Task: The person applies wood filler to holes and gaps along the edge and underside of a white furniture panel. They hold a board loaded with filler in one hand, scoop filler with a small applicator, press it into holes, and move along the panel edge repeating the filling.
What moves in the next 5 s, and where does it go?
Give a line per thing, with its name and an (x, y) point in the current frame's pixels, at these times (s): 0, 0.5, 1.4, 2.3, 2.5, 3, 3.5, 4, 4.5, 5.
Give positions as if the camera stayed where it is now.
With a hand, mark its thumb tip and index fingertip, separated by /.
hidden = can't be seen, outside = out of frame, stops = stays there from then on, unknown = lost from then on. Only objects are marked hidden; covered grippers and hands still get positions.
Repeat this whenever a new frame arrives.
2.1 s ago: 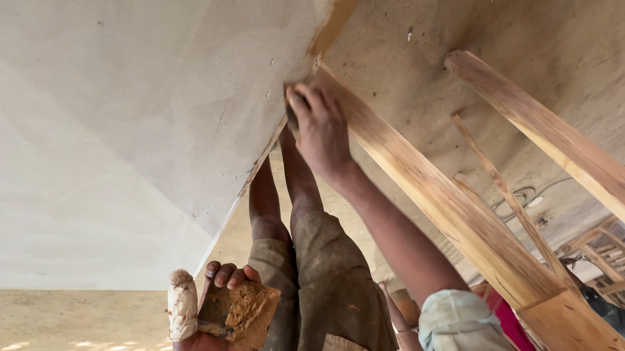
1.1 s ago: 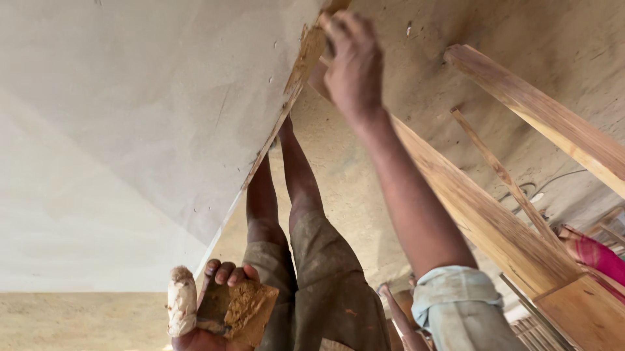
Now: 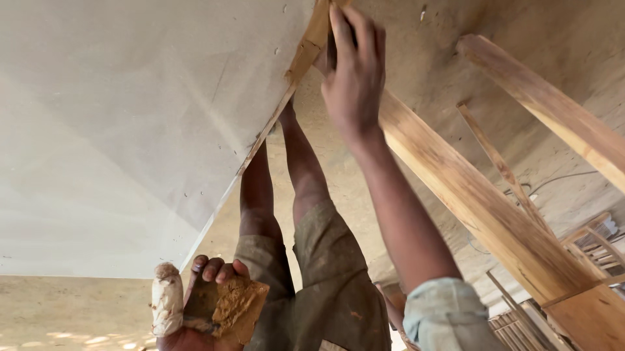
flat board loaded with wood filler: (228, 307) (258, 293) (263, 319) (220, 318) (221, 319) (245, 321) (246, 326) (242, 331) (237, 330) (234, 314)
small filler scraper: (334, 44) (267, 148) (292, 83) (257, 163) (281, 120) (248, 181) (285, 89) (275, 126) (276, 142) (256, 182)
left hand: (165, 275)/(200, 269) (195, 259)/(231, 252) (225, 318)/(237, 290) (189, 295)/(196, 290) (185, 302)/(199, 291) (209, 299)/(220, 294) (200, 307)/(227, 297) (197, 312)/(222, 302) (193, 308)/(215, 298) (206, 292)/(206, 297)
right hand: (331, 66)/(329, 24) (278, 162)/(265, 124) (299, 93)/(286, 58) (263, 171)/(254, 147) (294, 126)/(281, 97) (262, 184)/(246, 158) (294, 111)/(271, 89) (288, 133)/(271, 106) (293, 148)/(276, 120) (268, 183)/(248, 162)

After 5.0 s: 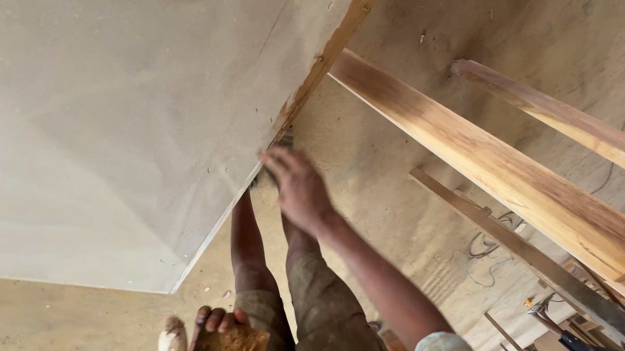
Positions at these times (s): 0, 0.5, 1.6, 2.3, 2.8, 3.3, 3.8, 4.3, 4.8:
flat board loaded with wood filler: (234, 340) (254, 332) (230, 348) outside (253, 342) outside outside outside outside
small filler scraper: (274, 171) hidden (286, 193) (262, 160) (300, 113) (279, 121) (288, 122) (312, 108) (281, 153)
left hand: (201, 314)/(202, 318) (224, 309)/(226, 308) (170, 317)/(209, 305) (178, 334)/(208, 318) (233, 313)/(235, 319) outside/(175, 350) outside (153, 337)/(157, 337) (162, 336)/(163, 340)
right hand: (286, 174)/(269, 146) (386, 20)/outside (285, 197)/(278, 181) (265, 169)/(251, 149) (306, 130)/(299, 98) (285, 130)/(280, 105) (291, 135)/(290, 108) (310, 131)/(307, 100) (289, 156)/(284, 134)

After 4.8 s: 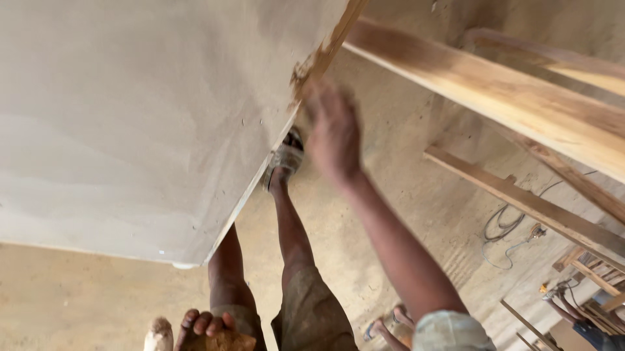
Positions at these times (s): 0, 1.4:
flat board loaded with wood filler: (221, 342) outside
small filler scraper: (311, 105) (294, 118)
left hand: (190, 314)/(193, 316) (216, 332)/(226, 322)
right hand: (318, 110)/(315, 81) (300, 130)/(299, 99)

